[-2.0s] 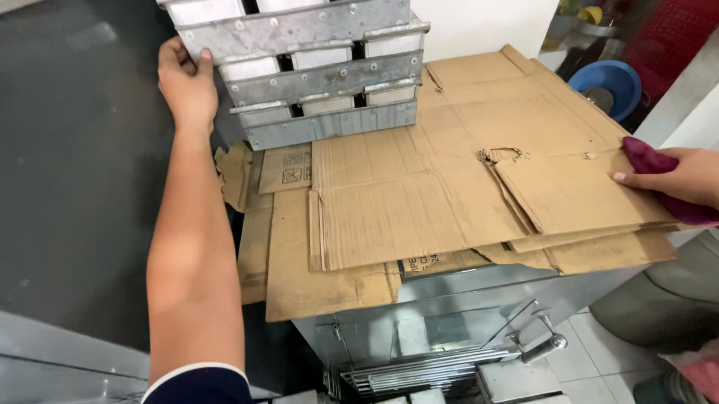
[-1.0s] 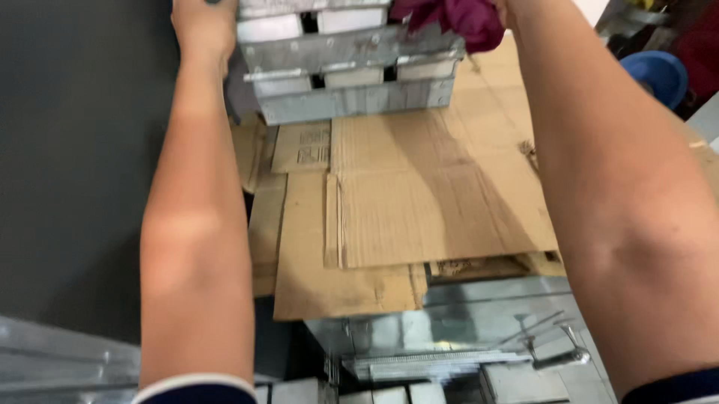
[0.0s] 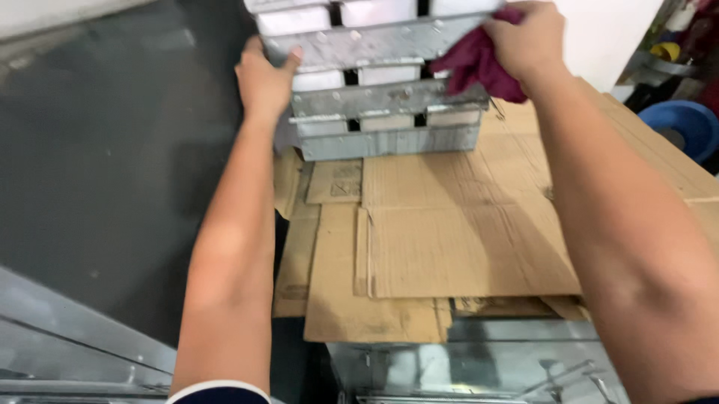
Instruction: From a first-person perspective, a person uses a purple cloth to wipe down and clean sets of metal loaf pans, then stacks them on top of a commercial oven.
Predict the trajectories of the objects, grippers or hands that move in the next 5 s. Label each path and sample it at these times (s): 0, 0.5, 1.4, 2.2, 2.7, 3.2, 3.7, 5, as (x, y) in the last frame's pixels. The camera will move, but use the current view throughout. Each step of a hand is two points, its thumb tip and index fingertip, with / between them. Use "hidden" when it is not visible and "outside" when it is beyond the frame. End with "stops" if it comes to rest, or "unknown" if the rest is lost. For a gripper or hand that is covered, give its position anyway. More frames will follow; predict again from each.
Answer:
purple cloth: (481, 62) (483, 65) hidden outside outside outside outside outside
left hand: (302, 49)/(277, 44) (303, 53)/(277, 46) outside outside outside outside outside outside
right hand: (483, 22)/(487, 18) (493, 32)/(497, 41) unknown

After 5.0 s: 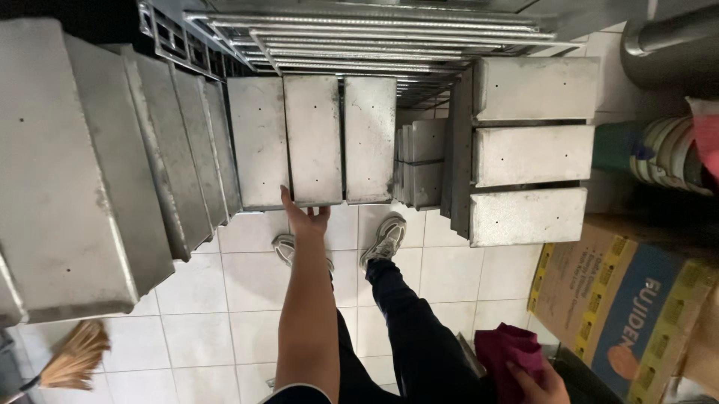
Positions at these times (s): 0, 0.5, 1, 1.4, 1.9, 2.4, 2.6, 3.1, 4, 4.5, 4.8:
purple cloth: (508, 357) (508, 355) (525, 355) (532, 350) (551, 324) (557, 402) outside outside (3, 315) outside outside
strapped set of three metal loaf pans: (313, 140) (312, 141) (318, 152) (330, 194) (357, 269) (284, 262) (127, 285) outside outside outside outside
left hand: (285, 193)/(295, 197) (302, 202)/(308, 205) (306, 216)/(308, 214) (311, 259)/(315, 253) (308, 350)/(316, 317) outside/(239, 354) (137, 385)/(153, 358) outside/(25, 371) outside outside outside
right hand: (510, 368)/(516, 359) (509, 360)/(518, 357) (529, 361)/(531, 356) (534, 357)/(541, 348) (556, 335)/(556, 320) outside/(599, 306) outside/(431, 347) outside/(139, 306) outside/(11, 346) outside outside

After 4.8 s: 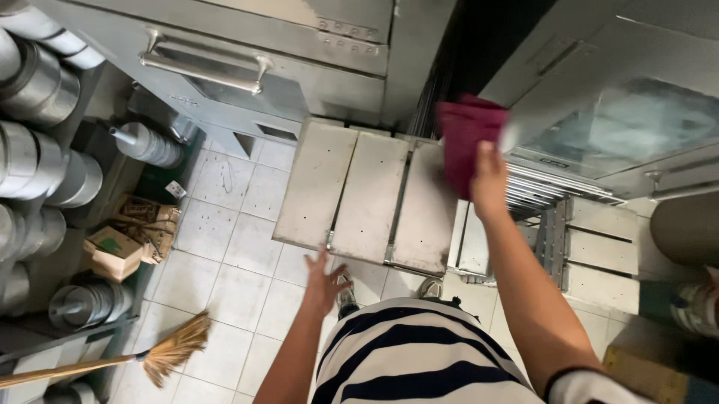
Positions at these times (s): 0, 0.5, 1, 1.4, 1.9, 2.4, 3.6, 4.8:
purple cloth: (466, 140) (346, 236) (354, 124) (312, 170) (303, 202) (410, 202) (350, 154) (429, 147)
left hand: (325, 246)/(306, 263) (297, 237)/(271, 217) (300, 243)/(277, 217) (306, 248)/(279, 217) (310, 247)/(281, 218) (304, 245)/(273, 216) (300, 242)/(277, 214) (307, 247)/(281, 213)
right hand: (482, 142)/(485, 141) (347, 260)/(324, 240) (345, 140)/(348, 124) (308, 202)/(299, 172) (298, 229)/(292, 212) (398, 230)/(399, 214) (335, 168)/(336, 157) (416, 160)/(433, 143)

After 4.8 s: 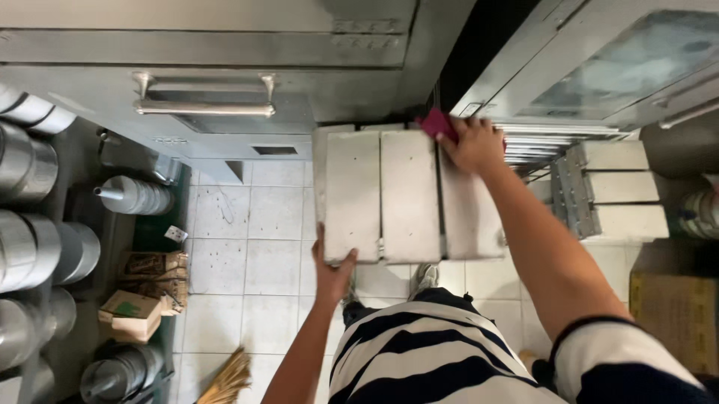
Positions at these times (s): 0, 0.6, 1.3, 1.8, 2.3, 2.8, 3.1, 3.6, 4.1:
purple cloth: (449, 127) (423, 214) (371, 219) (446, 124) (515, 178) (576, 150) (533, 159) (437, 219) (443, 35)
strapped set of three metal loaf pans: (410, 195) (406, 192) (402, 188) (412, 195) (411, 192) (455, 167) (466, 167) (452, 150) (406, 156)
left hand: (357, 256)/(318, 229) (352, 246)/(311, 227) (348, 250)/(317, 244) (357, 251)/(322, 231) (350, 246)/(323, 232) (357, 237)/(371, 246) (348, 252)/(309, 236) (447, 261)/(379, 231) (412, 242)/(342, 217)
right hand: (441, 143)/(451, 122) (424, 242)/(413, 221) (374, 252)/(358, 230) (442, 144)/(449, 120) (509, 192)/(492, 192) (534, 195)/(573, 152) (490, 206)/(532, 156) (454, 268)/(437, 222) (453, 78)/(458, 72)

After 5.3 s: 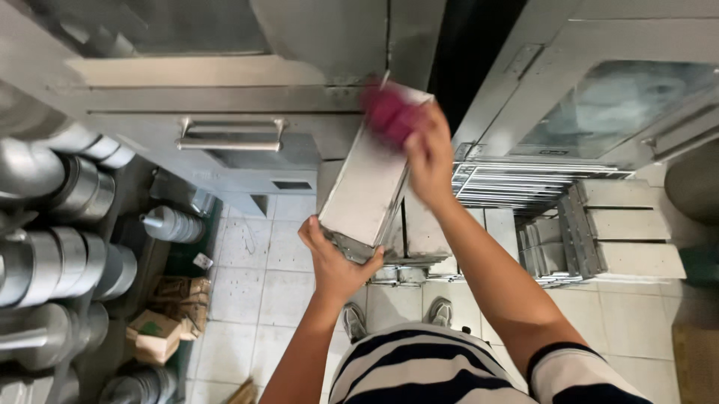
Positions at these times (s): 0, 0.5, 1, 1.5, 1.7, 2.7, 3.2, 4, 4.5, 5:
purple cloth: (392, 113) (393, 222) (384, 179) (418, 153) (404, 192) (412, 196) (415, 184) (431, 108) (429, 85) (513, 164)
strapped set of three metal loaf pans: (373, 174) (372, 167) (366, 168) (364, 171) (367, 171) (374, 171) (375, 170) (369, 170) (378, 173) (398, 194)
left hand: (382, 256)/(313, 222) (380, 255)/(308, 222) (376, 254)/(296, 216) (374, 251)/(300, 223) (375, 249)/(299, 222) (382, 255)/(310, 229) (381, 255)/(312, 228) (379, 254)/(307, 227) (380, 254)/(310, 222) (340, 238)/(309, 159)
right hand: (406, 149)/(404, 136) (383, 256)/(379, 233) (383, 215)/(387, 187) (408, 170)/(415, 156) (394, 212)/(403, 191) (402, 207)/(406, 197) (404, 198)/(410, 188) (416, 147)/(423, 123) (448, 89)/(441, 90) (531, 192)/(524, 179)

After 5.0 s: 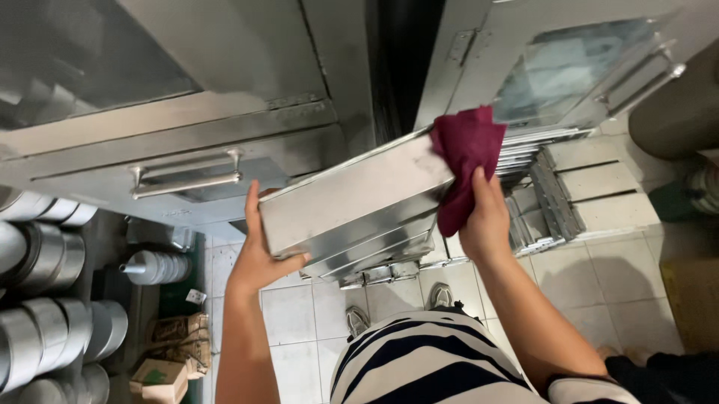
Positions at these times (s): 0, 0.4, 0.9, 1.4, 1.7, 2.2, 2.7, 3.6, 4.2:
purple cloth: (466, 155) (479, 157) (437, 217) (456, 129) (338, 177) (317, 182) (340, 122) (336, 181) (354, 265)
strapped set of three metal loaf pans: (357, 208) (352, 211) (349, 211) (351, 213) (344, 216) (346, 209) (341, 194) (363, 179) (359, 170)
left hand: (308, 264)/(259, 191) (302, 265)/(264, 198) (300, 262)/(259, 200) (303, 262)/(251, 193) (317, 265)/(266, 211) (325, 260)/(271, 211) (371, 251)/(295, 242) (361, 265)/(329, 264) (300, 275)/(327, 257)
right hand: (488, 180)/(480, 167) (479, 190)/(477, 177) (431, 228)/(429, 224) (474, 158)/(476, 136) (345, 215)/(324, 192) (321, 219)/(312, 193) (373, 149)/(366, 125) (372, 198)/(361, 179) (350, 292)/(352, 287)

